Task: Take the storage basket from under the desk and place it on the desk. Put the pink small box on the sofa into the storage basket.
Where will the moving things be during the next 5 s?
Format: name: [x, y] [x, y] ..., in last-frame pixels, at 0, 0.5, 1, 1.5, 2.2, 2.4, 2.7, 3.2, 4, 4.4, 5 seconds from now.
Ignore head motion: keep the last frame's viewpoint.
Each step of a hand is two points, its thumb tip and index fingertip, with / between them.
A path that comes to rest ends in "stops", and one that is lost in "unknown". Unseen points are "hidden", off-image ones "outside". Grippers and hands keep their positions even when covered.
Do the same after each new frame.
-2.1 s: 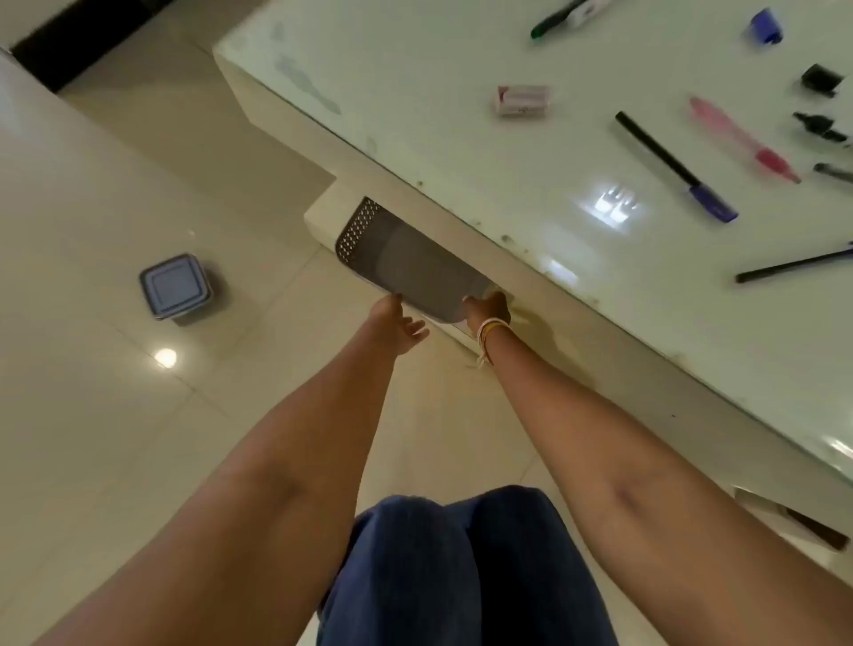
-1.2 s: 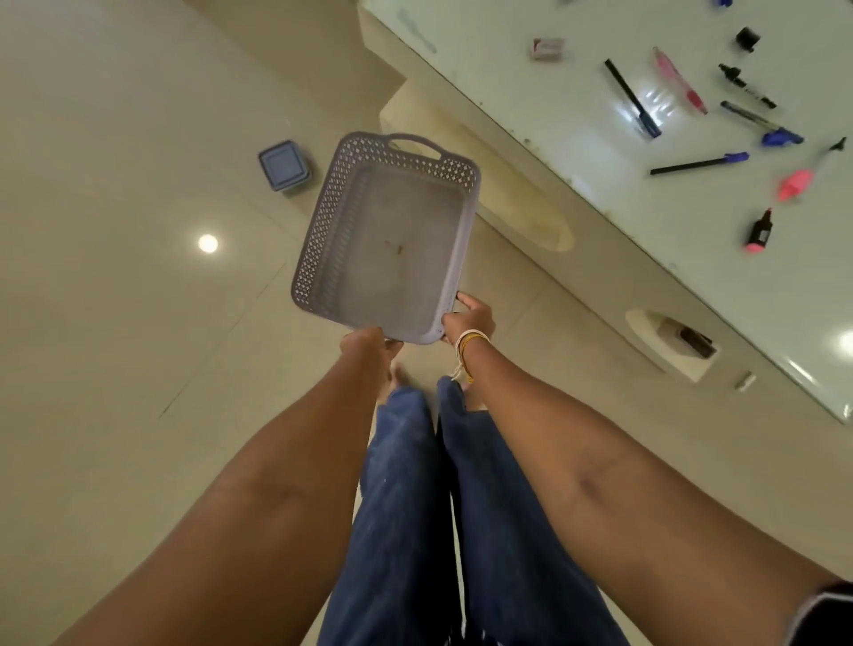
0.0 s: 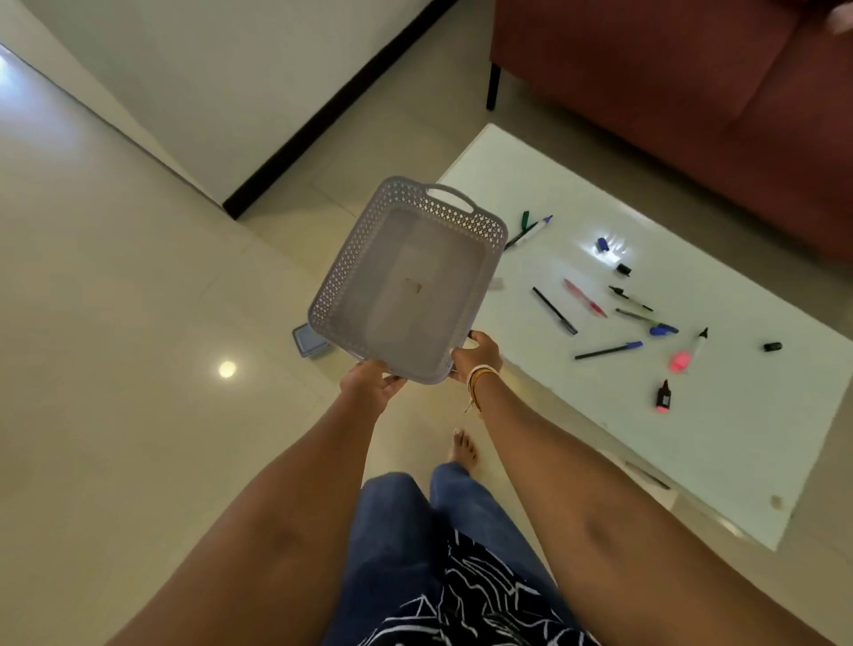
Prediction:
gray perforated storage basket: [409, 280] [443, 205] [484, 190] [498, 193] stops
left hand: [398, 364]/[391, 354] [430, 248]/[423, 247] [458, 212]/[450, 215] [450, 196]/[445, 205] [352, 161]/[342, 153] [321, 124]/[311, 115] [321, 67]/[313, 57] outside outside outside outside
right hand: [455, 351]/[464, 331] [474, 242]/[488, 234] [492, 219]/[506, 220] [488, 209]/[500, 212] [392, 175]/[407, 162] [362, 137]/[378, 129] [365, 87]/[382, 85] outside outside outside outside

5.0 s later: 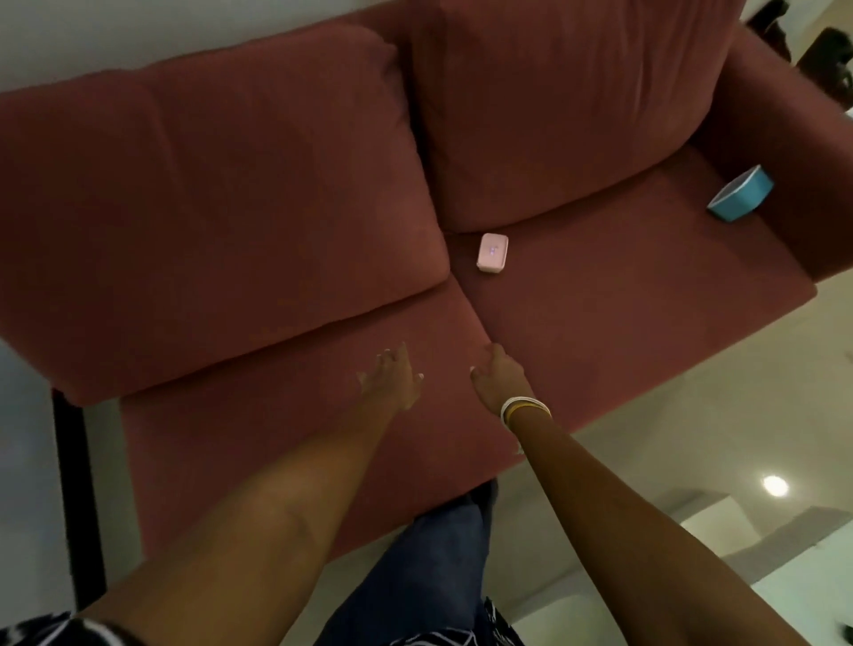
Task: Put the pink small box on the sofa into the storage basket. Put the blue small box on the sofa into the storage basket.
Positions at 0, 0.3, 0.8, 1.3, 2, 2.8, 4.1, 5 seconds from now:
small pink box: [492, 252] [492, 252] [489, 250] [501, 342] [535, 622] outside hidden hidden
left hand: [422, 368]/[401, 339] [464, 326]/[437, 305] [485, 358]/[440, 307] [469, 351]/[459, 334] [496, 590]/[497, 600] outside [603, 487]/[590, 462] [684, 287]/[662, 279]
right hand: [476, 364]/[488, 348] [498, 292]/[506, 292] [474, 246]/[506, 252] [491, 344]/[507, 340] [523, 625]/[545, 630] outside [622, 539]/[611, 535] [739, 288]/[728, 291]

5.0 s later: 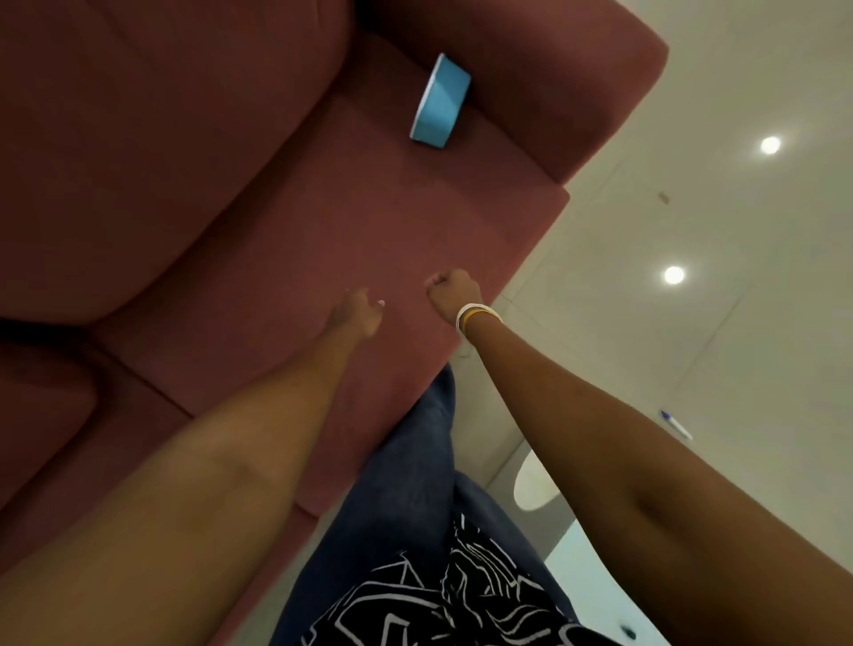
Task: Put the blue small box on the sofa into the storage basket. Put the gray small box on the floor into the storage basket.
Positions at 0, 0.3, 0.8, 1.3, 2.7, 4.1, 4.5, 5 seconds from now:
blue box with pale lid: [440, 101] [440, 101] [440, 96] [434, 262] outside outside outside outside
left hand: [380, 295]/[364, 283] [387, 225]/[367, 209] [406, 259]/[368, 196] [409, 227]/[403, 233] outside outside outside outside
right hand: [433, 280]/[425, 286] [427, 191]/[437, 185] [413, 115]/[462, 101] [434, 276]/[442, 268] outside outside outside outside

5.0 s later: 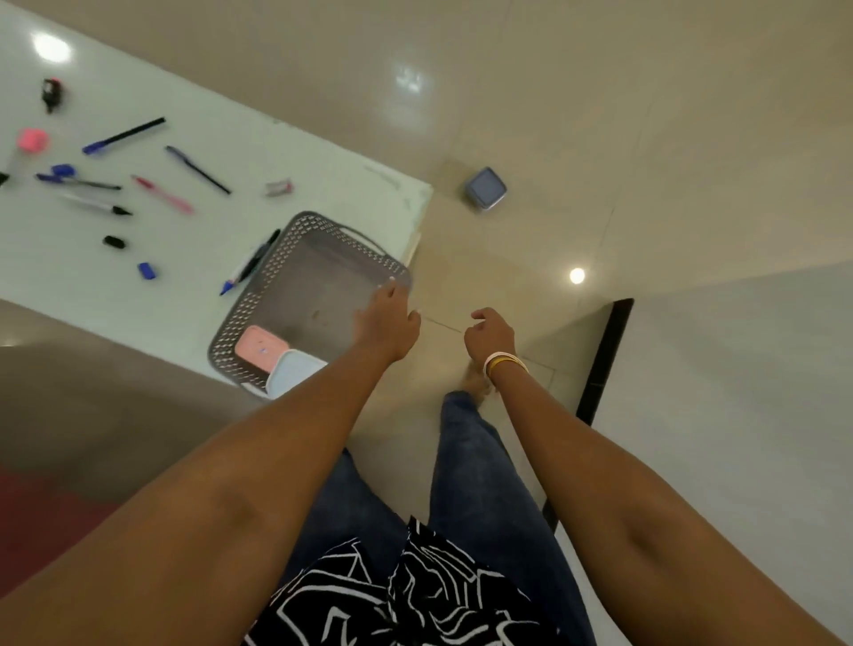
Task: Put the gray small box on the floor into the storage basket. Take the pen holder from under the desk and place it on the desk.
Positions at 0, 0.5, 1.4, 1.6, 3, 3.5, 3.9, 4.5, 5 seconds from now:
blue box with pale lid: [295, 373] [295, 373] [295, 373] [295, 373] [295, 373] [317, 383] [305, 375] stops
square gray lidded box: [486, 188] [486, 188] [486, 183] [484, 186] [424, 277] [338, 317] [344, 333] stops
left hand: [420, 306]/[409, 282] [499, 211]/[475, 196] [473, 224]/[460, 211] [469, 238]/[455, 224] [409, 288]/[385, 286] [313, 366]/[297, 353] [335, 391]/[310, 369] [404, 300]/[382, 288] [434, 152]/[407, 164]
right hand: [484, 330]/[480, 315] [569, 227]/[558, 219] [493, 190]/[505, 185] [485, 193]/[499, 189] [447, 267]/[447, 264] [365, 303]/[363, 294] [375, 331]/[382, 328] [452, 263]/[442, 265] [482, 138]/[478, 152]

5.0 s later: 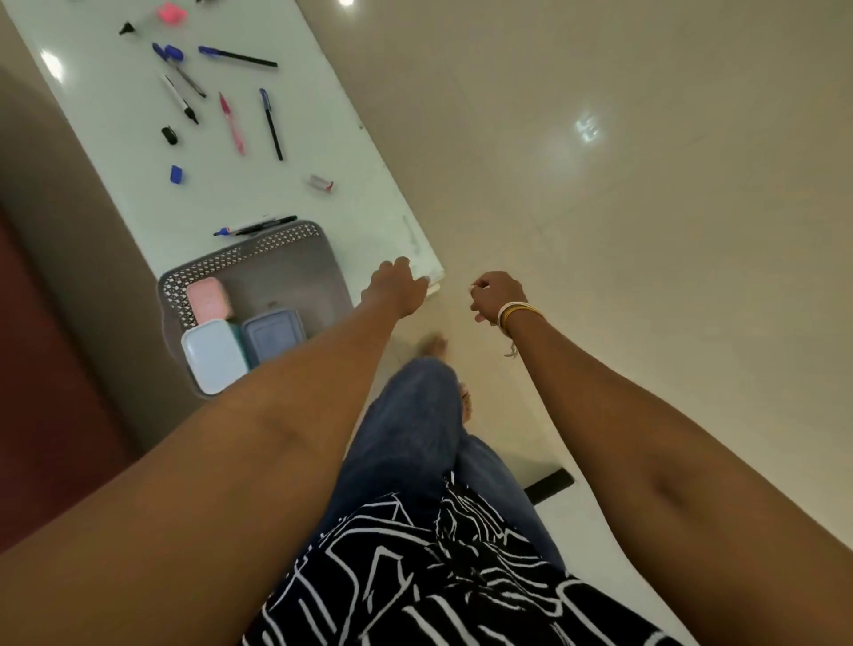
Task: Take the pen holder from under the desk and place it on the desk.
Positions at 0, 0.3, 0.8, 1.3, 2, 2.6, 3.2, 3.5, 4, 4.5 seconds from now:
left hand: [424, 269]/[404, 257] [434, 175]/[408, 174] [386, 11]/[363, 31] outside outside outside outside outside outside outside
right hand: [480, 284]/[472, 291] [499, 174]/[492, 188] outside/[458, 13] outside outside [273, 2]/[275, 6] outside outside outside outside

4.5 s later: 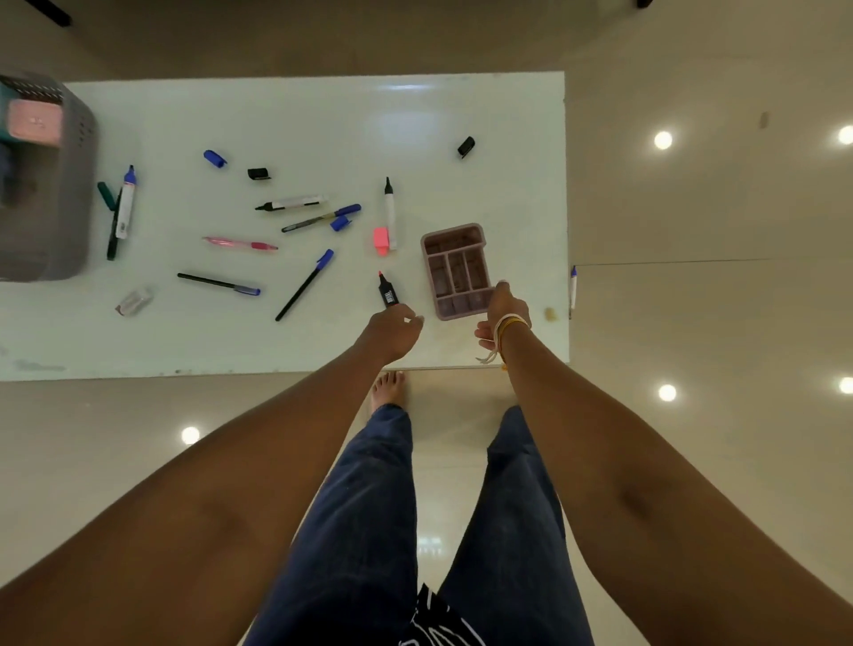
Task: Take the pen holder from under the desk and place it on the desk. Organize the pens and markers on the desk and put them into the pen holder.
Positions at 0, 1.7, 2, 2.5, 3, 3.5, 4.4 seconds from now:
white marker with blue tip: [573, 290] [572, 276] [602, 279] [458, 260] [375, 263] [371, 257] [365, 251]
left hand: [420, 317]/[413, 318] [575, 259]/[565, 218] [580, 268]/[559, 246] [396, 292]/[397, 278] [316, 245]/[318, 240] [349, 221]/[337, 227] [325, 229]/[329, 218]
right hand: [503, 286]/[488, 308] [576, 276]/[575, 277] [609, 274]/[605, 273] [447, 259]/[453, 254] [368, 259]/[369, 266] [363, 250]/[363, 250] [346, 243]/[350, 250]

